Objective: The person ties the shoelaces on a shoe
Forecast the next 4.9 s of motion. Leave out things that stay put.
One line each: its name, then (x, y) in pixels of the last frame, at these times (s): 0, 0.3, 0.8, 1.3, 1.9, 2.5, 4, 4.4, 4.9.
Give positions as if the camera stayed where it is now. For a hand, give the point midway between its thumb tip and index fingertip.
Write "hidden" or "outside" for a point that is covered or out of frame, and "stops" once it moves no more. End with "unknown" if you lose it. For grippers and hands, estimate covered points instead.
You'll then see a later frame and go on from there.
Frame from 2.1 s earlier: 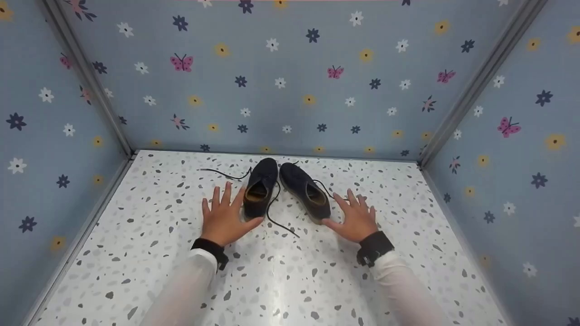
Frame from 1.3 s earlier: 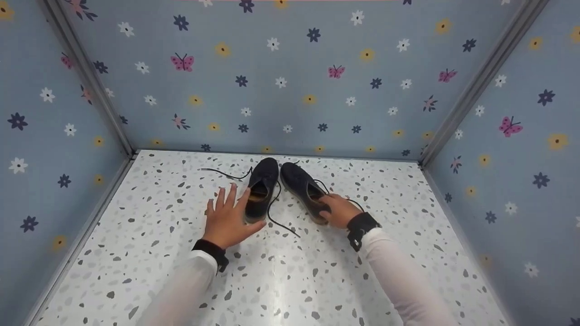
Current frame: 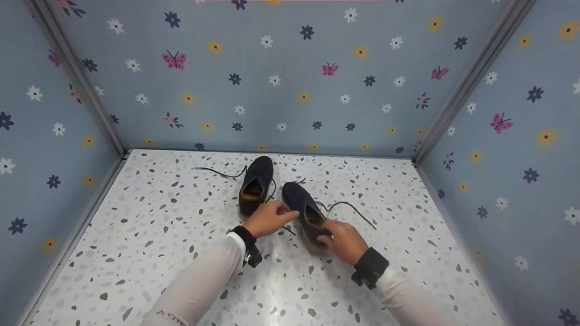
dark navy lace-up shoe: (305, 215) (307, 223) (308, 237) stops
left hand: (287, 209) (293, 216) (292, 232) (293, 219) (288, 222) (289, 210) (304, 200) (306, 206) (305, 206)
right hand: (312, 232) (306, 245) (300, 267) (314, 239) (320, 234) (328, 216) (313, 177) (301, 176) (306, 176)

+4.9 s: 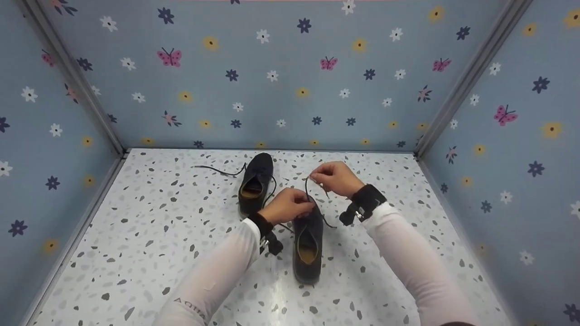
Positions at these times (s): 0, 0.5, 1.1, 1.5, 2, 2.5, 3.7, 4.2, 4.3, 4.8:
left hand: (305, 203) (301, 203) (299, 203) (298, 202) (299, 202) (299, 201) (289, 213) stops
right hand: (306, 173) (323, 197) (314, 215) (319, 206) (317, 201) (310, 214) (315, 211) (312, 199) (310, 202) (306, 217)

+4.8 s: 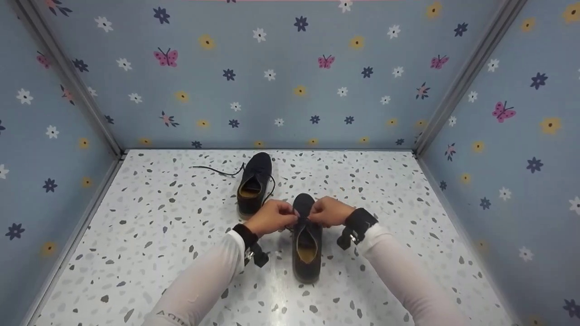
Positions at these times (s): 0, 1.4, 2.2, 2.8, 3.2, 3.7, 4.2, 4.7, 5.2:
left hand: (291, 214) (282, 186) (264, 195) (258, 203) (254, 206) (260, 208) (267, 218) (271, 216) (273, 206)
right hand: (305, 217) (347, 182) (362, 195) (375, 204) (374, 208) (362, 211) (346, 221) (336, 223) (337, 228)

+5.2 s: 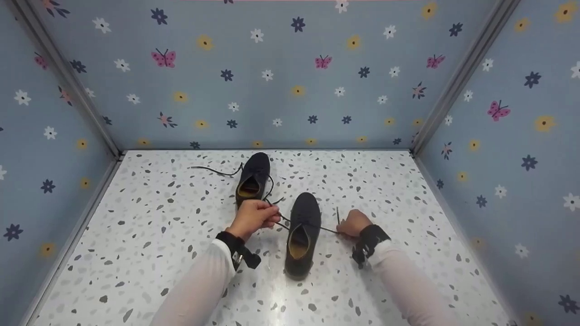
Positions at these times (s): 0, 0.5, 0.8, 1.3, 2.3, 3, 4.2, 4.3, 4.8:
left hand: (272, 206) (273, 197) (276, 197) (272, 202) (291, 196) (296, 207) stops
right hand: (335, 227) (338, 211) (347, 192) (353, 194) (337, 167) (280, 160) (298, 199) stops

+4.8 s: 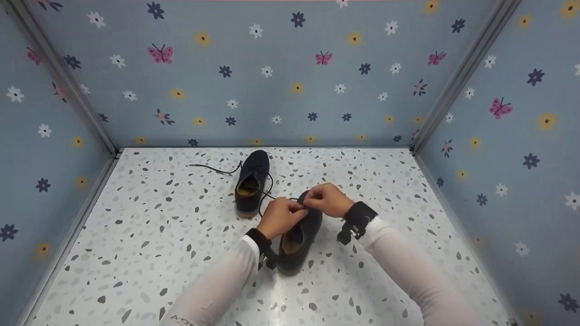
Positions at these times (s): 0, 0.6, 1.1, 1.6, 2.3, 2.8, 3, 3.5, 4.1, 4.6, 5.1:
dark navy lace-up shoe: (301, 233) (300, 232) (300, 232) (299, 231) (300, 231) (302, 232) (306, 227) (305, 220) (304, 220) (303, 221) (300, 231)
left hand: (299, 208) (267, 186) (264, 189) (270, 185) (262, 192) (287, 225) (299, 234) (315, 240) (319, 245) (318, 254) (292, 206)
right hand: (299, 199) (299, 199) (301, 200) (305, 197) (313, 195) (313, 190) stops

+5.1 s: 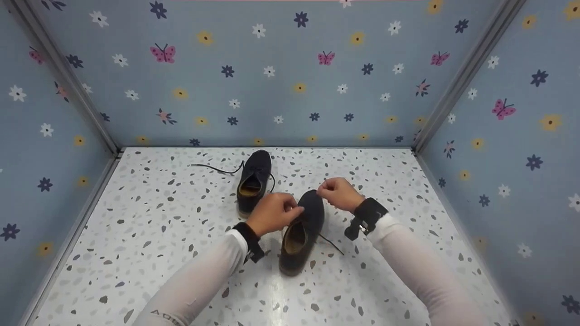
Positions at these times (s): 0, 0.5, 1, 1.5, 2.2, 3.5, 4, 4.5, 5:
left hand: (294, 207) (299, 203) (295, 201) (288, 203) (289, 203) (291, 218) (291, 221) (294, 225) (292, 227)
right hand: (313, 188) (308, 185) (309, 183) (300, 217) (302, 217) (301, 210) stops

